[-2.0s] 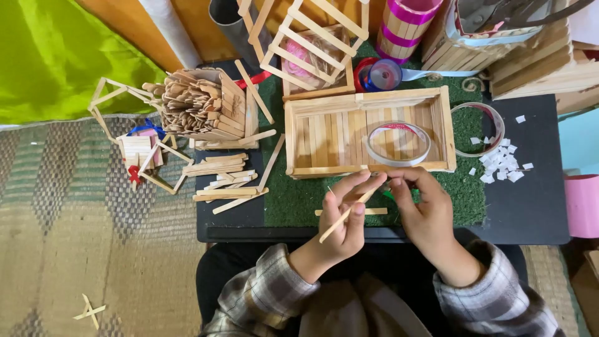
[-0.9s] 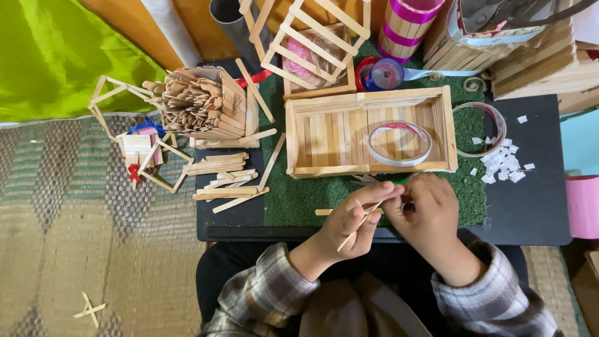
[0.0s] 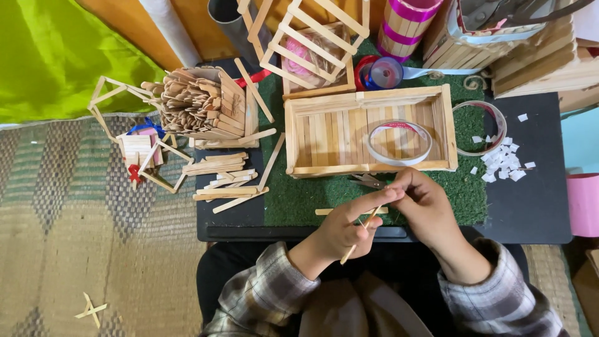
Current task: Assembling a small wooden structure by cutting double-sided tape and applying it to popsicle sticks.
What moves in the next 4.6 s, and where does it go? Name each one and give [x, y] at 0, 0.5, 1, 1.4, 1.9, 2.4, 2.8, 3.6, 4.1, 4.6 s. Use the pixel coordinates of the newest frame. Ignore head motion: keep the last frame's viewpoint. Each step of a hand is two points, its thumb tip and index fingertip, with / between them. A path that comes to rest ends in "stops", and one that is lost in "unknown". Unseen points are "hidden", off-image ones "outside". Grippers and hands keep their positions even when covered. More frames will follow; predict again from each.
wooden popsicle stick: [360, 234] [354, 211] [353, 225] [373, 240] [353, 229] [357, 225] [365, 230] [355, 224] [338, 203] [340, 198]
small white double-sided tape piece: [369, 170] [373, 170] hidden hidden hidden hidden hidden hidden hidden [353, 163]
small white double-sided tape piece: [360, 222] [334, 183] [341, 208] [339, 212] [338, 215] [338, 227] [357, 241] [347, 219] [311, 185] [308, 172]
left hand: [377, 217]/[362, 234] [361, 206]/[320, 187] [365, 212]/[332, 216] [390, 228]/[396, 198] [363, 214]/[318, 221] [347, 227]/[372, 185] [373, 239]/[383, 197] [366, 212]/[368, 194] [345, 197]/[302, 184] [345, 197]/[297, 172]
right hand: [389, 188]/[390, 192] [396, 193]/[394, 194] [389, 188]/[387, 184] [388, 193]/[393, 193] [396, 193]/[396, 194] [390, 191]/[391, 184] [389, 192]/[388, 186] [390, 187]/[389, 185] [392, 181]/[386, 182] [389, 186]/[381, 180]

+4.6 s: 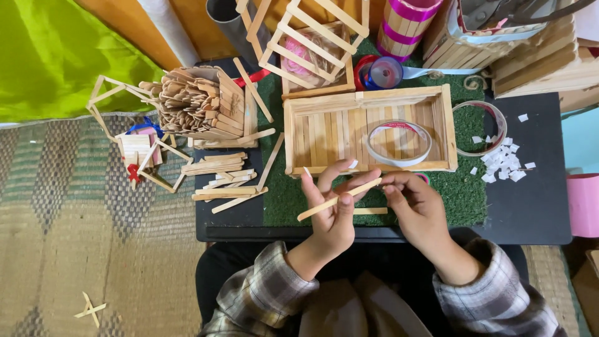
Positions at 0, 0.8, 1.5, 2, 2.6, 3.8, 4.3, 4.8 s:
wooden popsicle stick: [340, 198] [337, 190] [336, 188] [348, 193] [340, 189] [378, 213] [376, 209] [372, 207]
small white double-sided tape piece: [353, 164] [355, 156] [365, 164] [383, 180] [379, 173] hidden hidden hidden
small white double-sided tape piece: [307, 172] [314, 143] [322, 144] hidden hidden hidden hidden hidden
left hand: [345, 198]/[296, 173] [342, 187]/[307, 140] [345, 188]/[318, 143] [354, 191]/[335, 147] [350, 186]/[329, 141] [377, 226]/[400, 181] [378, 225]/[389, 183] [374, 217]/[390, 180]
right hand: [389, 187]/[381, 181] [395, 186]/[388, 181] [379, 189]/[376, 182] [378, 191]/[380, 191] [386, 193]/[386, 189] [401, 197]/[396, 191] [388, 191]/[387, 189] [402, 188]/[396, 183]

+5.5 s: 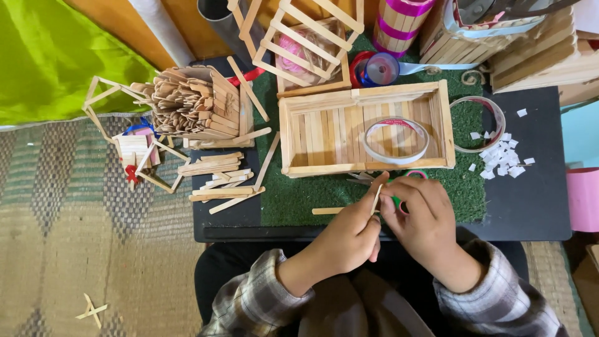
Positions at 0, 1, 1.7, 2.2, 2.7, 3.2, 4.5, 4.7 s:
wooden popsicle stick: [373, 208] [372, 208] [371, 204] [377, 208] [363, 195] [334, 199] [328, 191] [329, 191]
small white double-sided tape piece: hidden hidden hidden hidden hidden [377, 188] [369, 176] [368, 177]
left hand: [371, 222]/[388, 177] [369, 220]/[390, 178] [369, 219]/[388, 176] [380, 213]/[396, 175] [360, 204]/[386, 168] [343, 192]/[363, 155] [336, 186]/[352, 145] [336, 186]/[352, 146]
right hand: [385, 193]/[385, 190] [388, 193]/[387, 193] [382, 194]/[384, 183] [385, 204]/[390, 197] [394, 210]/[395, 209] [461, 149]/[470, 161] [531, 112]/[534, 96] [505, 112]/[527, 100]

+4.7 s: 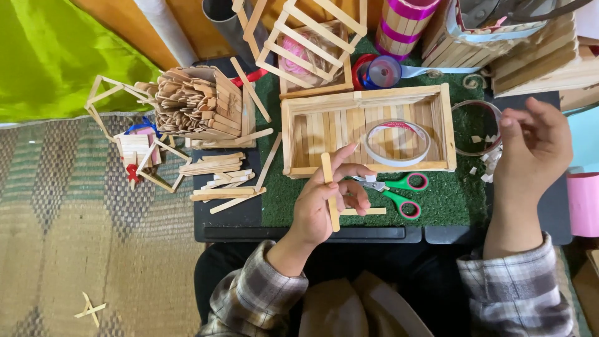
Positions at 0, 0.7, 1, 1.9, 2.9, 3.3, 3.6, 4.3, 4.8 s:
wooden popsicle stick: [330, 192] [343, 202] [353, 202] [334, 185] [325, 175] [326, 181] [330, 187] [332, 195] [335, 199]
small white double-sided tape piece: [370, 178] [391, 185] [395, 182] [410, 175] [404, 126] [377, 168] stops
small white double-sided tape piece: hidden hidden hidden hidden hidden [316, 150] [320, 161] [323, 172] [331, 177]
left hand: [338, 186]/[354, 147] [352, 202]/[373, 161] [360, 208]/[383, 169] [333, 190]/[344, 145] [323, 175]/[315, 139] [322, 183]/[311, 149] [326, 190]/[314, 158] [331, 198]/[320, 173] [337, 202]/[330, 178]
right hand: [506, 115]/[528, 103] [405, 189]/[402, 177] [404, 182]/[403, 171] [414, 177]/[414, 183] [383, 169]/[411, 133] [387, 172]/[386, 171] [385, 171]/[384, 171] [384, 171]/[383, 174] [380, 173]/[381, 176]

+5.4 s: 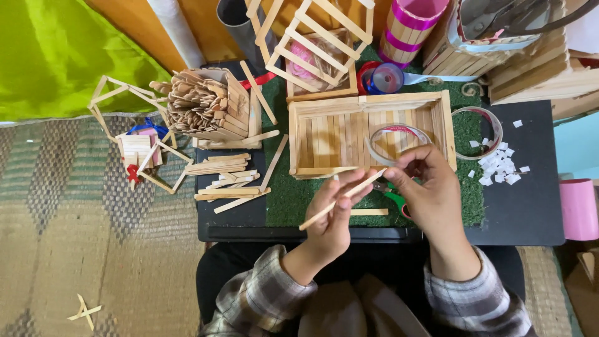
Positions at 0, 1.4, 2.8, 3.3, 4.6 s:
wooden popsicle stick: [343, 199] [373, 208] [343, 197] [341, 193] [353, 200]
small white double-sided tape piece: hidden [402, 229] [302, 214] [299, 217] [326, 227]
small white double-sided tape piece: [336, 177] hidden [398, 164] [384, 170] hidden
left hand: [342, 204]/[337, 179] [381, 207]/[390, 168] [356, 193]/[370, 182] [349, 189]/[365, 184] [365, 194]/[378, 185]
right hand: [386, 170]/[401, 161] [401, 174]/[400, 168] [395, 176]/[403, 162] [415, 172]/[411, 170] [386, 166]/[397, 169]

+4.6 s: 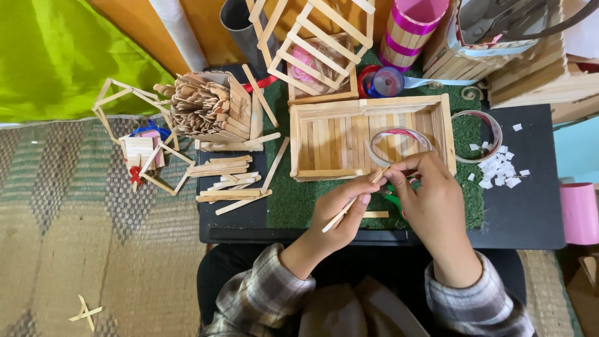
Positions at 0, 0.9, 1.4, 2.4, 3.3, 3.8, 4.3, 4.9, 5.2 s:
wooden popsicle stick: [354, 201] [337, 185] [362, 206] [364, 205] [366, 208] [361, 223] [348, 182] [312, 187] [331, 179]
small white double-sided tape piece: [327, 228] [295, 199] hidden hidden hidden hidden hidden [351, 202] [372, 183]
small white double-sided tape piece: hidden [379, 173] hidden hidden hidden [386, 196] hidden hidden hidden
left hand: [365, 195]/[378, 187] [345, 181]/[356, 167] [372, 212]/[369, 173] [368, 204]/[374, 207] [370, 205]/[379, 208] [370, 201]/[383, 215] [341, 175]/[344, 179] [286, 187]/[294, 191] [340, 184]/[346, 177]
right hand: [387, 168]/[398, 171] [381, 173]/[379, 165] [406, 176]/[397, 176] [390, 196]/[385, 196] [392, 197]/[386, 199] [391, 194]/[391, 197] [484, 143]/[482, 157] [356, 203]/[347, 190] [380, 184]/[380, 170]

